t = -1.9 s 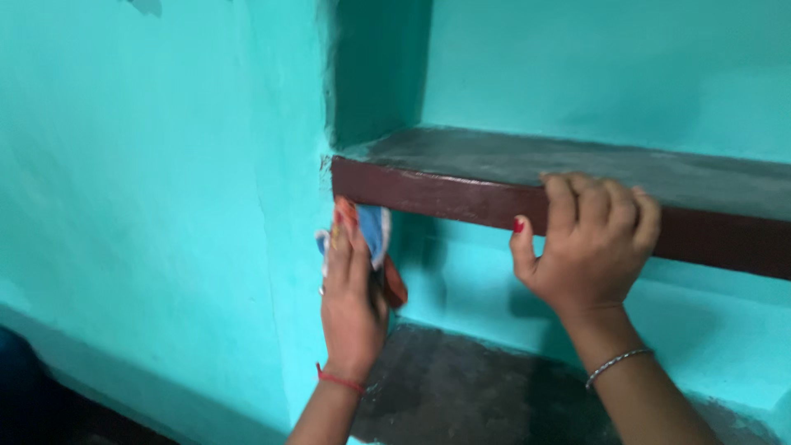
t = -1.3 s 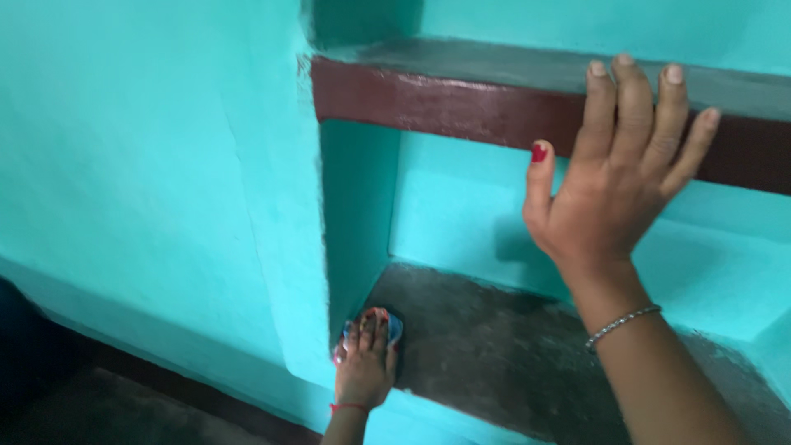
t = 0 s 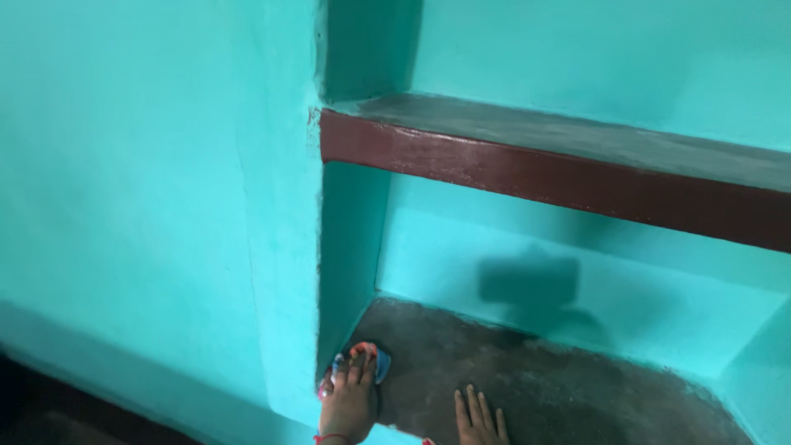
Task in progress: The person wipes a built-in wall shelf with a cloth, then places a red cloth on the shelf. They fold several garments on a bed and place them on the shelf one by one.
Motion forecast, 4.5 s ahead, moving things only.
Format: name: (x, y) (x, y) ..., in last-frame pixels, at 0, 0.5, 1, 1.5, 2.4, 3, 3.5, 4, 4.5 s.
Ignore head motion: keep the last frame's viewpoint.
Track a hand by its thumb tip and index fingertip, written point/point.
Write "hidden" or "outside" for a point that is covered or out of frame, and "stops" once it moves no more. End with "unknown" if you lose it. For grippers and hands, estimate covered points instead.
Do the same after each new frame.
multicolored striped cleaning cloth: (363, 362) (343, 359) (382, 391) (350, 345) (376, 317) (359, 334) (409, 328) (438, 377) (438, 377)
left hand: (370, 391)/(368, 356) (350, 387)/(352, 350) (379, 424)/(395, 388) (369, 378)/(361, 334) (399, 334)/(383, 303) (393, 318)/(391, 303) (439, 335)/(447, 313) (427, 353)/(429, 337) (384, 353)/(370, 318)
right hand: (433, 440)/(462, 393) (401, 443)/(450, 401) (401, 444)/(447, 397) (402, 444)/(448, 395) (414, 437)/(458, 394) (423, 440)/(455, 397) (436, 440)/(459, 401) (408, 435)/(463, 380) (446, 406)/(457, 392)

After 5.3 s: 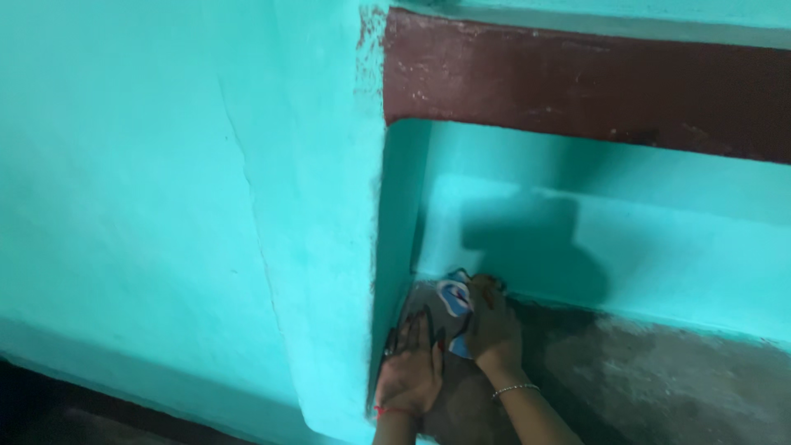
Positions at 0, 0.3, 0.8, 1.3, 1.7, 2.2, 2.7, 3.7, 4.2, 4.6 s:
multicolored striped cleaning cloth: (460, 305) (428, 288) (534, 303) (473, 342) (561, 354) (487, 372) (596, 403) (725, 413) (675, 442) outside
left hand: (437, 349)/(418, 314) (434, 350)/(414, 317) (439, 348)/(419, 319) (443, 350)/(424, 321) (444, 352)/(428, 322) (440, 359)/(432, 322) (442, 353)/(433, 319) (521, 396)/(475, 347) (593, 415)/(546, 365) (587, 413)/(569, 367)
right hand: (468, 316)/(469, 283) (434, 323)/(418, 297) (541, 329)/(540, 300) (465, 379)/(464, 361) (544, 379)/(541, 355) (478, 404)/(480, 380) outside/(578, 397) outside/(723, 426) outside outside

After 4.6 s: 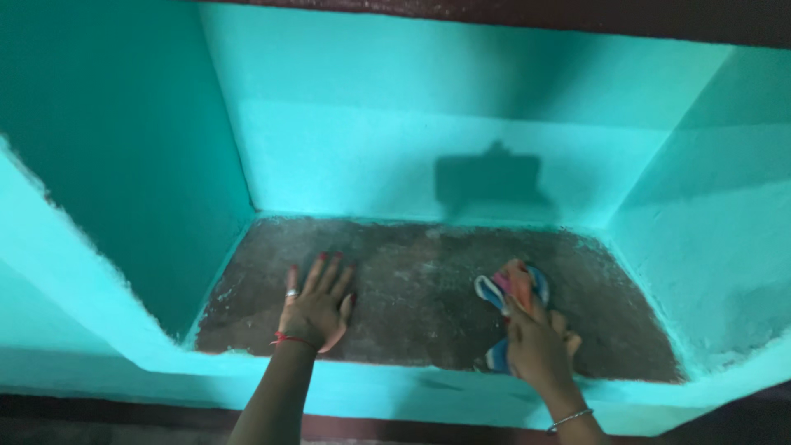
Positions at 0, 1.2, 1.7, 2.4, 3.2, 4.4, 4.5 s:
multicolored striped cleaning cloth: (513, 294) (418, 230) (520, 236) (448, 232) (484, 254) (493, 289) (527, 288)
left hand: (348, 297)/(343, 265) (358, 271)/(347, 250) (361, 268)/(349, 244) (360, 266)/(347, 241) unknown
right hand: (510, 327)/(504, 301) (424, 260)/(399, 238) (507, 270)/(500, 238) (453, 268)/(437, 237) (485, 295)/(473, 245) (494, 331)/(485, 302) (526, 331)/(515, 303)

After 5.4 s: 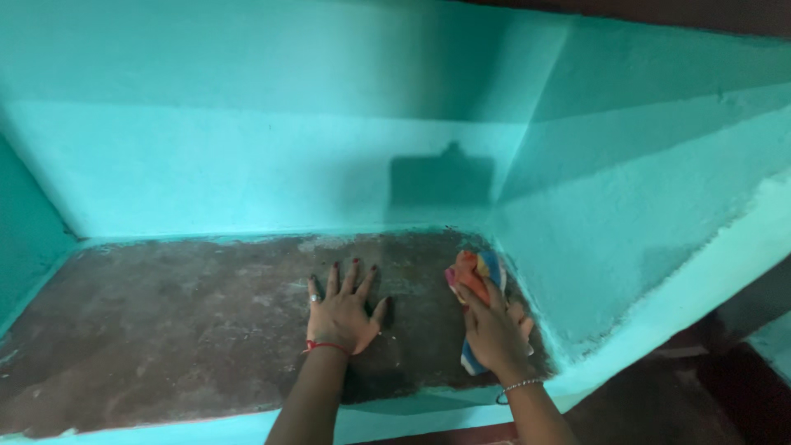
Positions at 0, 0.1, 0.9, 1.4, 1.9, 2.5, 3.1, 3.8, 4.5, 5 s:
multicolored striped cleaning cloth: (476, 282) (478, 273) (420, 234) (471, 232) (484, 267) (447, 234) (471, 248) (506, 317) (440, 288) (506, 309)
right hand: (469, 317)/(460, 288) (469, 303)/(463, 274) (440, 262)/(421, 237) (464, 254)/(472, 236) (471, 279)/(482, 276) (449, 251)/(446, 224) (463, 262)/(471, 253) (501, 326)/(518, 317) (424, 294)/(435, 270) (489, 312)/(506, 294)

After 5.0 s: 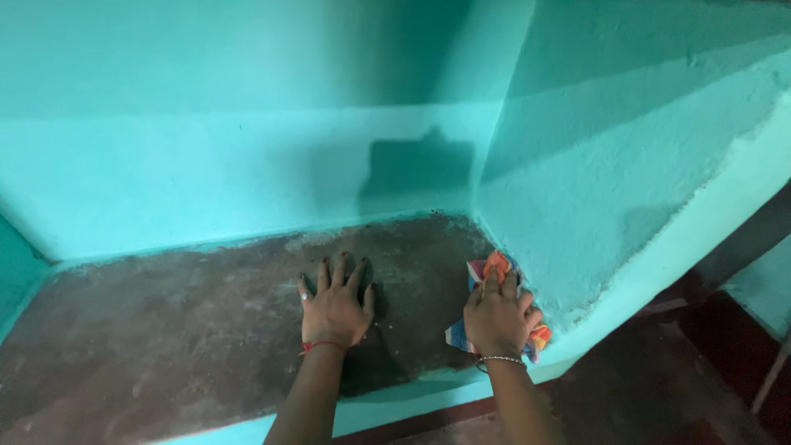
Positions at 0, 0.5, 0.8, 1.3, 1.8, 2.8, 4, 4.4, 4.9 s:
multicolored striped cleaning cloth: (494, 287) (526, 315) (545, 341) (362, 347) (416, 328) (518, 353) (435, 334) (341, 352) (363, 339)
left hand: (371, 289)/(360, 258) (377, 278)/(362, 270) (331, 331)/(318, 290) (286, 354)/(267, 323) (280, 352)/(267, 324) (265, 346)/(251, 319) (268, 359)/(250, 328) (238, 369)/(235, 330) (34, 421)/(12, 389)
right hand: (478, 291)/(493, 272) (522, 336)/(530, 302) (551, 367)/(549, 338) (350, 377)/(343, 343) (408, 349)/(404, 316) (521, 388)/(515, 349) (416, 379)/(430, 336) (355, 388)/(341, 355) (334, 371)/(354, 329)

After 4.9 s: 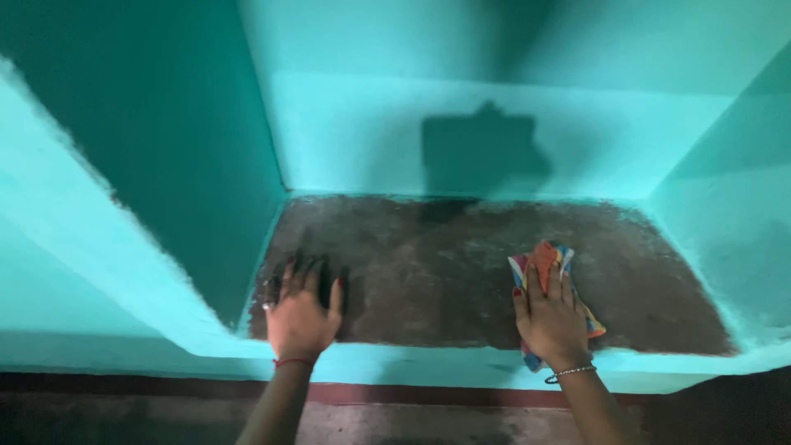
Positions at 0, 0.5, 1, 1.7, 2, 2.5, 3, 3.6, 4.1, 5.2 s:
multicolored striped cleaning cloth: (545, 274) (359, 274) (295, 313) (272, 341) (245, 319) outside hidden hidden hidden hidden
left hand: (335, 284)/(314, 262) (314, 290)/(295, 266) (272, 307)/(263, 272) (243, 386)/(244, 318) (221, 370)/(196, 293) outside unknown
right hand: (518, 296)/(534, 266) (356, 309)/(355, 274) (288, 358)/(275, 331) (304, 365)/(269, 346) (299, 337)/(236, 311) outside unknown

